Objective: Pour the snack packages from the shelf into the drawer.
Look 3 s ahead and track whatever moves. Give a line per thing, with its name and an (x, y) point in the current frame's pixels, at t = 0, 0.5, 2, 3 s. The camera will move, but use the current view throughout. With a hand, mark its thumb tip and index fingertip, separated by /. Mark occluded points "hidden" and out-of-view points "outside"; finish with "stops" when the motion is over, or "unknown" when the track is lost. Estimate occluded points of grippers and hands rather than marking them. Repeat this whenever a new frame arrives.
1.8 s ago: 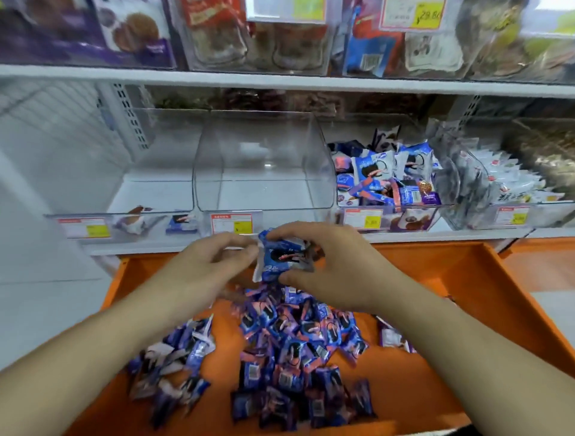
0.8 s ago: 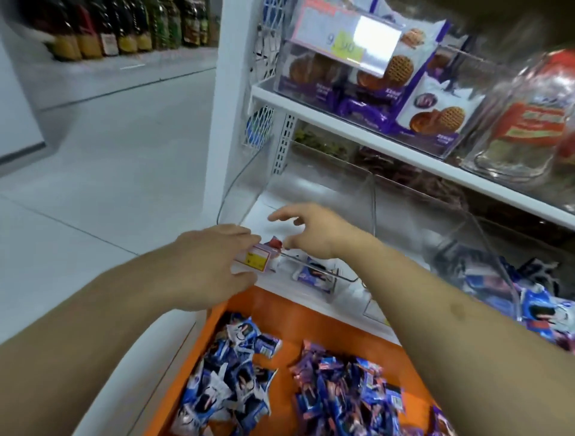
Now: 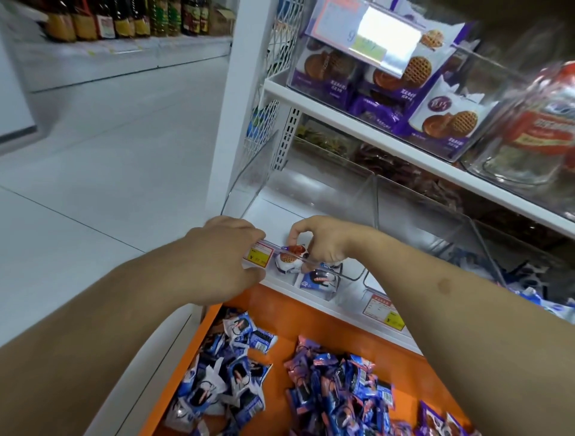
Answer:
purple and white waffle packet: (290, 259) (331, 215) hidden hidden
blue and white cookie packet: (319, 279) (334, 256) hidden hidden
left hand: (269, 265)/(269, 224) (270, 255)/(272, 215) outside/(521, 404) (549, 362)/(557, 312)
right hand: (301, 274)/(292, 250) (333, 244)/(340, 210) outside outside

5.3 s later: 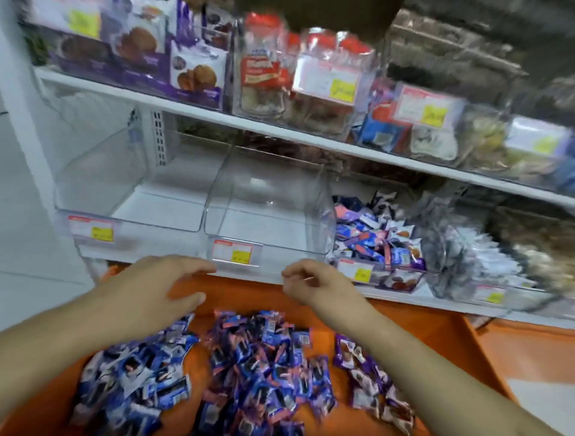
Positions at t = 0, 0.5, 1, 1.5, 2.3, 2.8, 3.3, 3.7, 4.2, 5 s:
bunch of blue and pink cookie packets: (368, 243) (367, 240) (363, 239) (365, 234) (285, 233) (284, 257) (294, 272) (263, 254) (293, 308) hidden
left hand: (210, 304)/(224, 270) (317, 266)/(325, 240) (312, 271)/(324, 253) (344, 268)/(337, 205) (305, 262)/(302, 222) (303, 282)/(297, 248) (319, 308)/(314, 262) (270, 262)/(278, 250) (309, 292)/(295, 287) (349, 232)/(350, 201)
right hand: (284, 285)/(283, 278) (374, 245)/(379, 223) (369, 248)/(372, 231) (378, 240)/(383, 213) (362, 252)/(349, 235) (348, 292)/(339, 259) (319, 292)/(317, 260) (312, 314)/(309, 295) (305, 320)/(311, 305) (372, 236)/(384, 201)

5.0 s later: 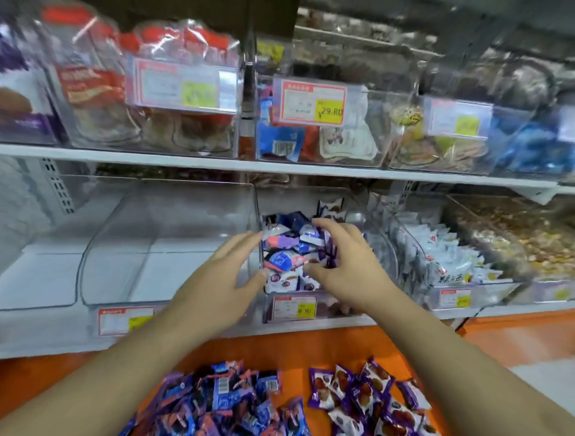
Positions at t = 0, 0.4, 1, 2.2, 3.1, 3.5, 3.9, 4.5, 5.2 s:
blue and pink cookie packet: (286, 261) (282, 250) (291, 235) (97, 333) hidden hidden hidden hidden hidden
bunch of purple and white snack packets: (355, 265) (355, 265) (355, 265) (355, 265) (355, 265) (344, 256) (343, 258) (372, 289) outside
left hand: (268, 267)/(266, 227) (274, 262)/(269, 222) (273, 264)/(267, 223) (89, 321)/(72, 331) (269, 309)/(269, 246) (268, 316)/(255, 247) (268, 314)/(256, 249) (268, 317)/(257, 250) (277, 318)/(266, 256)
right hand: (302, 263)/(311, 218) (270, 274)/(270, 226) (300, 246)/(295, 229) (94, 399)/(139, 284) (344, 271)/(346, 230) (332, 273)/(329, 226) (338, 262)/(331, 249) (370, 274)/(368, 258) (372, 338)/(367, 321)

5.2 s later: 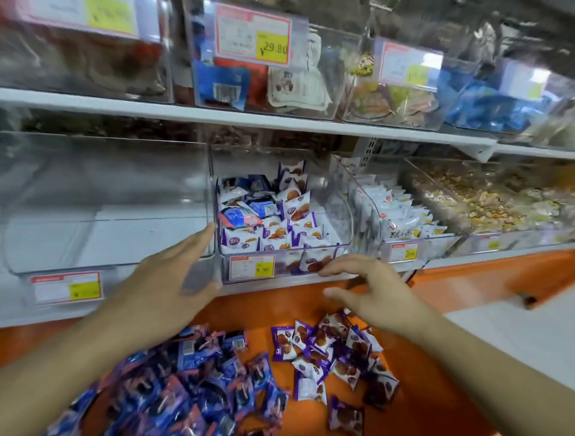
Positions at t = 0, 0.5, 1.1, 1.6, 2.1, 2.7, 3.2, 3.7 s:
bunch of blue and white cookie packets: (250, 189) (242, 184) (253, 185) (269, 210) (37, 425) hidden hidden hidden
blue and pink cookie packet: (239, 217) (239, 217) (239, 217) (239, 217) (239, 217) (239, 217) (238, 214) (221, 216)
left hand: (226, 275)/(215, 215) (225, 273)/(197, 203) (222, 275)/(201, 206) (212, 265)/(204, 200) (62, 249)/(63, 195) (128, 278)/(136, 217) (180, 291)/(180, 232) (173, 260)/(164, 190)
right hand: (324, 290)/(320, 275) (229, 193)/(235, 162) (257, 194)/(244, 172) (265, 230)/(262, 186) outside/(27, 381) (224, 235)/(205, 229) (248, 222)/(242, 204) (247, 218)/(235, 202)

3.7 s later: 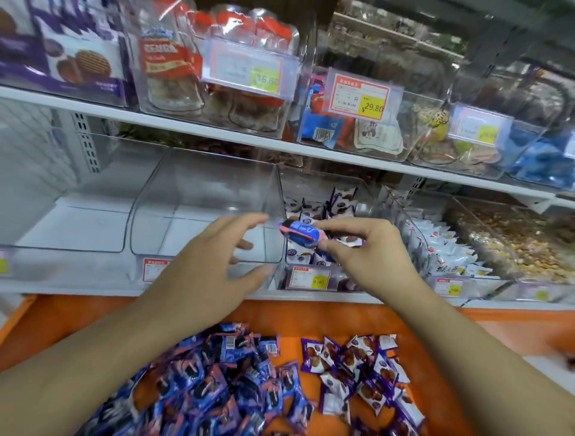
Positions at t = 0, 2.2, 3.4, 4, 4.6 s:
bunch of purple and white snack packets: (342, 203) hidden hidden (397, 348) (400, 345)

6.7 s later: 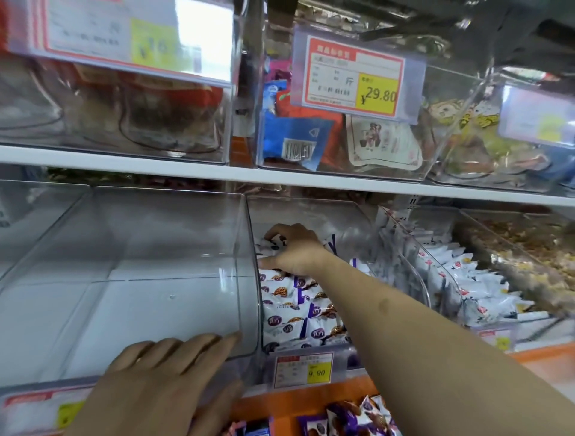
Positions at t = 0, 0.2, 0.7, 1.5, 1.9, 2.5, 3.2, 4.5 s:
bunch of purple and white waffle packets: (272, 245) (268, 248) (277, 233) (430, 328) outside hidden hidden hidden
right hand: (250, 264)/(264, 243) (251, 263)/(265, 238) (269, 241)/(278, 217) (456, 385)/(458, 294) outside/(448, 406) (436, 313)/(415, 281) (436, 295)/(426, 256) (435, 290)/(417, 259)

